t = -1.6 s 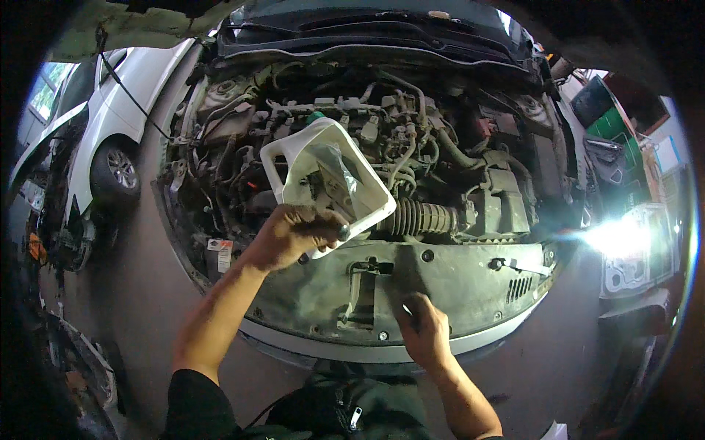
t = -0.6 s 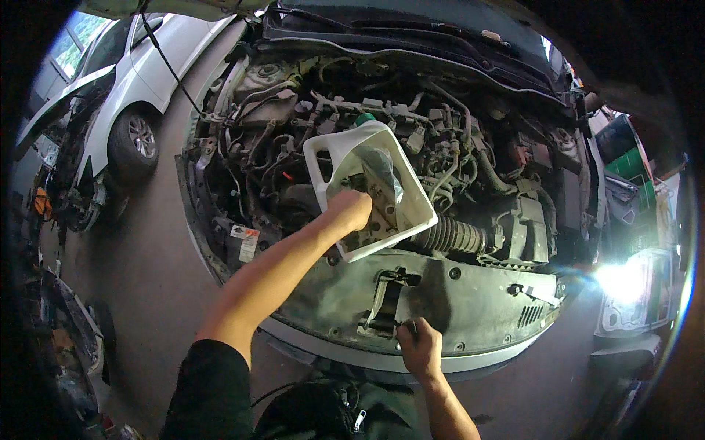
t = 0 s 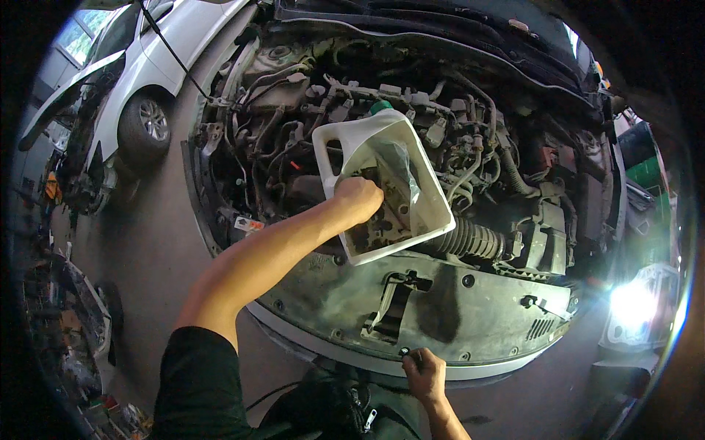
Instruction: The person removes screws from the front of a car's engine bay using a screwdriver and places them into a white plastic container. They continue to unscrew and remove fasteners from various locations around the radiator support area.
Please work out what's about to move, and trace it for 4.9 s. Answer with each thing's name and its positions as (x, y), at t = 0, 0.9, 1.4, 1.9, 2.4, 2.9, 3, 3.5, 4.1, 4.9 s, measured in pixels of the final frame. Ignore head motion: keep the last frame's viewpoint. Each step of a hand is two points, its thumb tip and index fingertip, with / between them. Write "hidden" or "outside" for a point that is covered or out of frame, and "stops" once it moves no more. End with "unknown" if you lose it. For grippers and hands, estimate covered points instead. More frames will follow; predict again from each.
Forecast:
small screwdriver: (418, 359) (397, 348) (327, 348) (269, 321) (251, 275) (240, 258) (240, 257) (242, 278) (294, 306) (312, 310)
black plastic push clip: hidden (386, 341) (310, 345) hidden hidden hidden hidden hidden hidden hidden
left hand: (360, 209)/(360, 206) (380, 342)/(387, 338) (305, 346)/(308, 344) (256, 313)/(263, 314) (230, 284)/(237, 275) (218, 245)/(225, 241) (217, 245)/(225, 242) (213, 247)/(218, 244) (264, 298)/(271, 295) (266, 302)/(266, 300)
right hand: (408, 360)/(411, 359) (388, 347)/(392, 344) (313, 356)/(318, 345) (259, 323)/(267, 316) (247, 279)/(254, 278) (235, 262)/(243, 259) (235, 261)/(243, 259) (237, 278)/(246, 276) (289, 313)/(298, 315) (300, 311)/(304, 319)

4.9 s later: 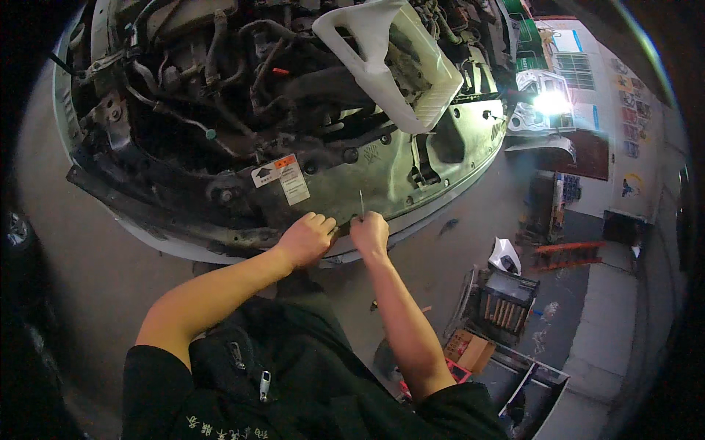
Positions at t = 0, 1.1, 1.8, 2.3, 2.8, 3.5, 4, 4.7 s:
small screwdriver: (362, 209) (372, 214) (357, 216) (363, 216) (352, 213) (398, 197) (398, 192) (405, 196)
left hand: (328, 239)/(324, 237) (333, 239)/(340, 229) (340, 230)/(356, 225) (345, 222)/(348, 220) (338, 224)/(338, 221) (390, 205)/(395, 199) (395, 202)/(396, 197) (398, 204)/(398, 198)
right hand: (355, 218)/(361, 222) (360, 220)/(366, 223) (361, 225)/(368, 223) (360, 221)/(364, 227) (360, 227)/(362, 221) (402, 208)/(405, 205) (406, 203)/(409, 202) (405, 204)/(411, 204)

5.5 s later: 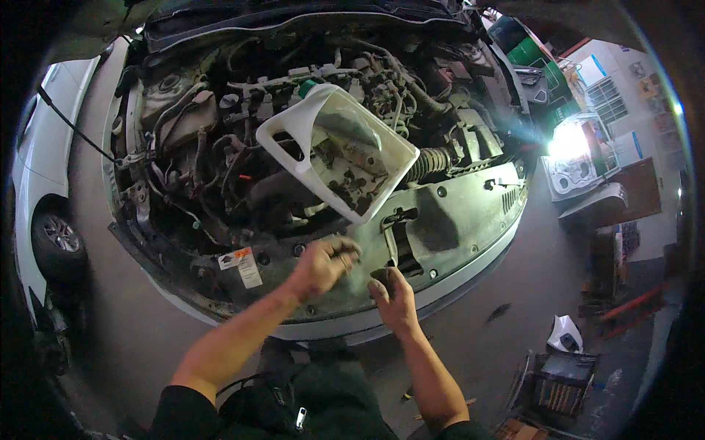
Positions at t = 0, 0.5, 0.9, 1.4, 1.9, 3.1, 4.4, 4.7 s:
small screwdriver: (388, 279) (363, 319) (369, 315) (367, 313) (362, 321) (477, 237) (470, 243) (470, 242)
left hand: (355, 253)/(357, 250) (332, 163)/(334, 158) (325, 191)/(325, 189) (328, 192)/(325, 190) (325, 172)/(323, 168) (454, 264)/(452, 256) (463, 268)/(463, 253) (463, 267)/(464, 252)
right hand: (370, 283)/(377, 282) (358, 323)/(365, 320) (364, 321)/(367, 315) (360, 317)/(369, 316) (357, 323)/(362, 320) (475, 247)/(478, 241) stops

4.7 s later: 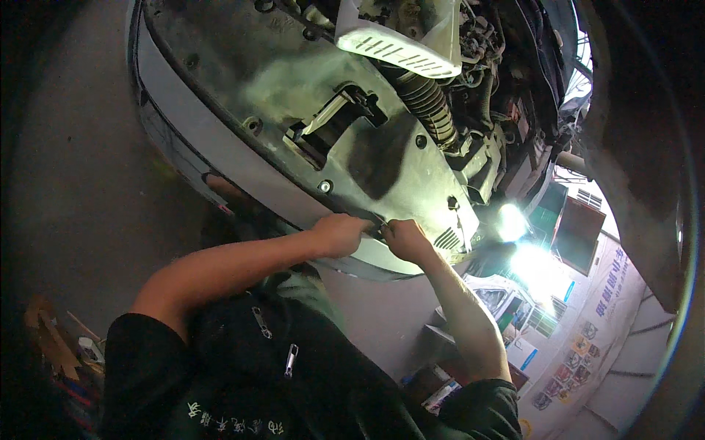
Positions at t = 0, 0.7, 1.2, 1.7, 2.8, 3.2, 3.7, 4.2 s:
small screwdriver: (383, 227) (382, 231) (401, 242) (373, 220) (376, 224) (396, 233) (406, 202) (417, 207)
left hand: (355, 235)/(370, 224) (355, 237)/(372, 231) (379, 234)/(379, 221) (364, 218)/(366, 211) (363, 217)/(360, 212) (364, 220)/(358, 208) (375, 197)/(363, 183) outside
right hand: (384, 229)/(390, 234) (385, 238)/(389, 239) (399, 245)/(401, 247) (377, 237)/(376, 240) (382, 240)/(381, 244) (401, 236)/(396, 246) (405, 201)/(399, 213) (412, 201)/(405, 223)

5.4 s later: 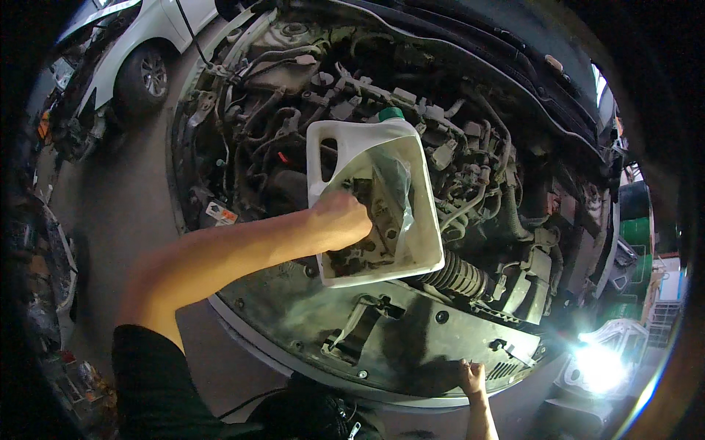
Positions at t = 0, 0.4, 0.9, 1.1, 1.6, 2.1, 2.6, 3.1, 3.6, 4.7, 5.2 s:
small screwdriver: (470, 365) (469, 365) (458, 363) (453, 362) (455, 407) (475, 421) (480, 423) (477, 425) (457, 417) (501, 389) (475, 376)
flat metal pry tool: (519, 355) (519, 355) (519, 355) (519, 355) (519, 355) (519, 355) (519, 355) (519, 355) (519, 355) (517, 328) (489, 331)
black plastic push clip: hidden hidden (356, 236) (420, 355) (447, 406) (469, 420) (472, 425) (474, 431) (451, 416) hidden hidden
left hand: (337, 234)/(340, 232) (335, 252)/(336, 248) (357, 261)/(362, 247) (423, 359)/(425, 351) (447, 403)/(450, 401) (470, 414)/(471, 418) (475, 419)/(475, 423) (480, 422)/(477, 427) (454, 405)/(453, 408) (497, 331)/(496, 326) (466, 343)/(466, 337)
right hand: (461, 359)/(463, 377) (461, 361)/(462, 377) (450, 354)/(452, 369) (451, 360)/(452, 364) (455, 412)/(460, 410) (476, 424)/(480, 420) (481, 426)/(486, 422) (480, 426)/(484, 418) (459, 418)/(466, 412) (495, 389)/(498, 392) (476, 383)/(482, 379)

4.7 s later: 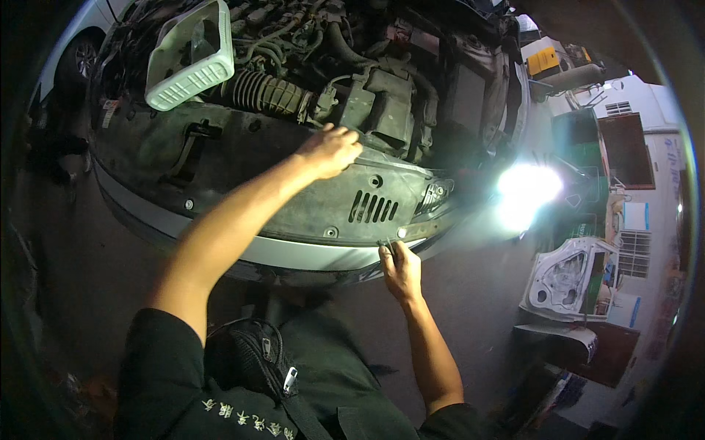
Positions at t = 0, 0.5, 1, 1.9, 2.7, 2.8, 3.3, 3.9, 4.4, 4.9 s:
small screwdriver: (392, 249) (344, 228) (340, 225) (348, 228) (345, 226) (343, 227) (386, 224) (383, 262) (376, 271) (371, 277)
flat metal pry tool: (380, 155) (323, 143) stops
black plastic push clip: hidden hidden hidden (347, 236) hidden hidden hidden (312, 230) (309, 230) (305, 231)
left hand: (351, 158)/(348, 153) (294, 158)/(290, 148) (305, 239)/(310, 239) (315, 244)/(316, 245) (317, 241)/(313, 244) (314, 240)/(312, 243) (340, 232)/(333, 221) (315, 231)/(296, 227) (313, 233)/(297, 228) (309, 233)/(293, 227)
right hand: (382, 249)/(390, 254) (349, 237)/(358, 233) (342, 235)/(353, 233) (349, 234)/(362, 241) (347, 240)/(355, 244) (349, 240)/(356, 244) (376, 229)/(387, 243) (383, 263)/(382, 271) (378, 274)/(378, 282) (373, 281)/(372, 289)

